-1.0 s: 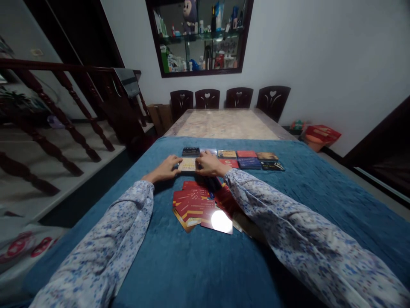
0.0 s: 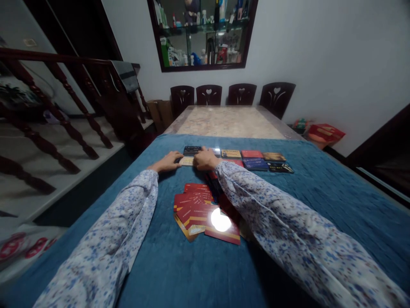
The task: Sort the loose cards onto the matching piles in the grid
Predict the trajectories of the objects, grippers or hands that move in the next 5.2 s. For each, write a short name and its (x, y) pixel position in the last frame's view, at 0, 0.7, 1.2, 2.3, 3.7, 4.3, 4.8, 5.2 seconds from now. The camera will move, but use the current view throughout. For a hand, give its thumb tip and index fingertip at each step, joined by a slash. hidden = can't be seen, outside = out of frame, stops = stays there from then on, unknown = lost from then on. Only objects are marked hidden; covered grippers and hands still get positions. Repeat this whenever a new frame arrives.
red card with gold stripe: (231, 202) (231, 202) (231, 202) (231, 202) (232, 199) (232, 198) (232, 195) (233, 192)
left hand: (180, 165)/(185, 159) (181, 165)/(185, 159) (180, 166)/(184, 158) (192, 168)/(193, 172) (230, 207)/(224, 203) (231, 206)/(224, 206) (228, 203)/(224, 205) (224, 197)/(222, 201)
right hand: (197, 166)/(196, 164) (196, 165)/(196, 164) (195, 164)/(198, 164) (227, 168)/(226, 171) (242, 199)/(234, 195) (239, 199)/(232, 194) (239, 191)/(233, 192) (239, 185)/(233, 188)

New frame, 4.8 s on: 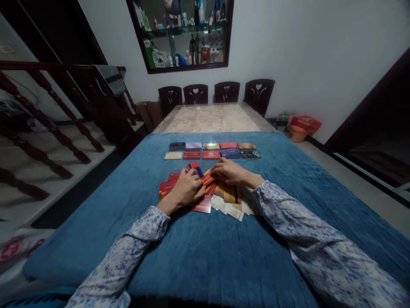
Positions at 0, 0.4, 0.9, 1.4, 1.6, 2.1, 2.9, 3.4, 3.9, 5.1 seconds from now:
red card with gold stripe: (208, 180) (208, 177) (206, 174) (205, 173) (205, 173) (203, 172) (202, 170) (204, 169) (208, 166) (225, 143)
left hand: (205, 186)/(203, 189) (201, 182)/(201, 186) (195, 176)/(201, 174) (193, 175)/(201, 171) (193, 176)/(200, 170) (193, 178)/(198, 169) (195, 179)/(199, 165) (196, 177)/(199, 164) (199, 173)/(203, 162) (218, 147)/(219, 144)
right hand: (216, 177)/(211, 178) (215, 172)/(211, 175) (216, 170)/(209, 170) (216, 169)/(210, 166) (215, 171)/(209, 166) (213, 174)/(207, 165) (214, 175)/(206, 163) (216, 173)/(209, 161) (219, 172)/(212, 160) (235, 145)/(229, 141)

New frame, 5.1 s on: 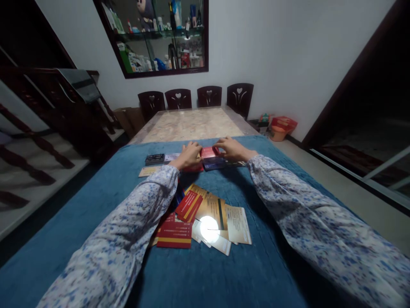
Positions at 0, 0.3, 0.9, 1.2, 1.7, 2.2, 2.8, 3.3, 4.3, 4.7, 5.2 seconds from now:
left hand: (201, 159)/(202, 155) (203, 157)/(204, 154) (205, 157)/(207, 155) (205, 158)/(207, 157) (203, 158)/(207, 157) (204, 157)/(207, 156) (209, 169)/(210, 162) (205, 168)/(209, 161) (205, 196)/(207, 192) (215, 221)/(216, 220) (212, 218)/(212, 218)
right hand: (219, 155)/(213, 150) (220, 155)/(215, 151) (220, 154)/(216, 152) (221, 155)/(216, 153) (220, 155)/(215, 153) (220, 155)/(216, 154) (223, 167)/(217, 163) (223, 166)/(217, 161) (222, 185)/(217, 184) (220, 199)/(210, 200) (221, 202)/(212, 202)

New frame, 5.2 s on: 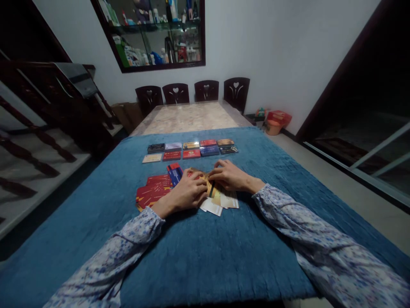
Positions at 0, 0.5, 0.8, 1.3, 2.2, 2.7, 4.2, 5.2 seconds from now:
gold card with black stripe: (210, 186) (207, 182) (206, 181) (205, 180) (205, 179) (204, 177) (199, 169) (200, 168)
left hand: (207, 193)/(207, 194) (207, 191)/(203, 190) (205, 188)/(202, 187) (203, 189)/(199, 187) (202, 186)/(198, 189) (198, 177)/(198, 181) (190, 174)/(195, 165) (192, 176)/(194, 163)
right hand: (215, 182)/(207, 182) (214, 181)/(209, 179) (213, 183)/(207, 178) (213, 184)/(207, 179) (214, 182)/(208, 181) (212, 172)/(208, 174) (211, 171)/(202, 163) (208, 171)/(204, 161)

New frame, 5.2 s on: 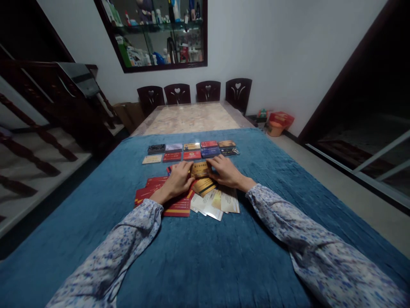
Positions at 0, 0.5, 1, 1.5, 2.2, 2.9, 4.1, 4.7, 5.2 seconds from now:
gold card with black stripe: (201, 169) (202, 170) (206, 167) (217, 157) (228, 142) stops
left hand: (192, 178)/(194, 164) (193, 178)/(195, 166) (196, 175)/(200, 164) (208, 164)/(209, 156) (219, 149)/(218, 145) (221, 146)/(219, 145) (220, 148)/(218, 148) (218, 142)/(218, 142) (216, 146)/(217, 145)
right hand: (208, 173)/(205, 162) (213, 173)/(208, 164) (217, 172)/(212, 162) (226, 163)/(221, 154) (235, 147)/(234, 144) (234, 146)/(231, 142) (234, 146)/(230, 144) (236, 144)/(231, 139) (241, 146)/(237, 147)

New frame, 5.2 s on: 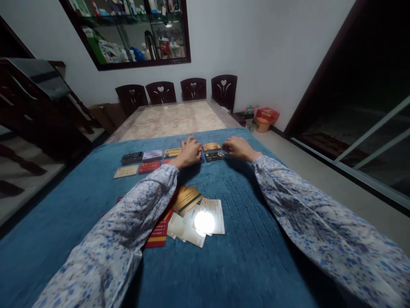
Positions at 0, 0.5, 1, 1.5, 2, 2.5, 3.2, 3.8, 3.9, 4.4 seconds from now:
cream card with printed text: (213, 216) (213, 216) (213, 216) (213, 216) (213, 216) (216, 212) (215, 194) stops
left hand: (200, 152)/(201, 150) (199, 165)/(202, 160) (199, 179)/(204, 173) (200, 197)/(205, 190) (211, 230)/(210, 213) (208, 220)/(209, 213) (204, 195)/(206, 197) (214, 204)/(208, 204) (213, 203)/(208, 205) (212, 200)/(208, 205)
right hand: (227, 150)/(223, 151) (225, 160)/(223, 163) (220, 174)/(219, 176) (217, 187)/(215, 189) (214, 200)/(210, 196) (217, 198)/(216, 197) (224, 190)/(219, 186) (223, 195)/(215, 191) stops

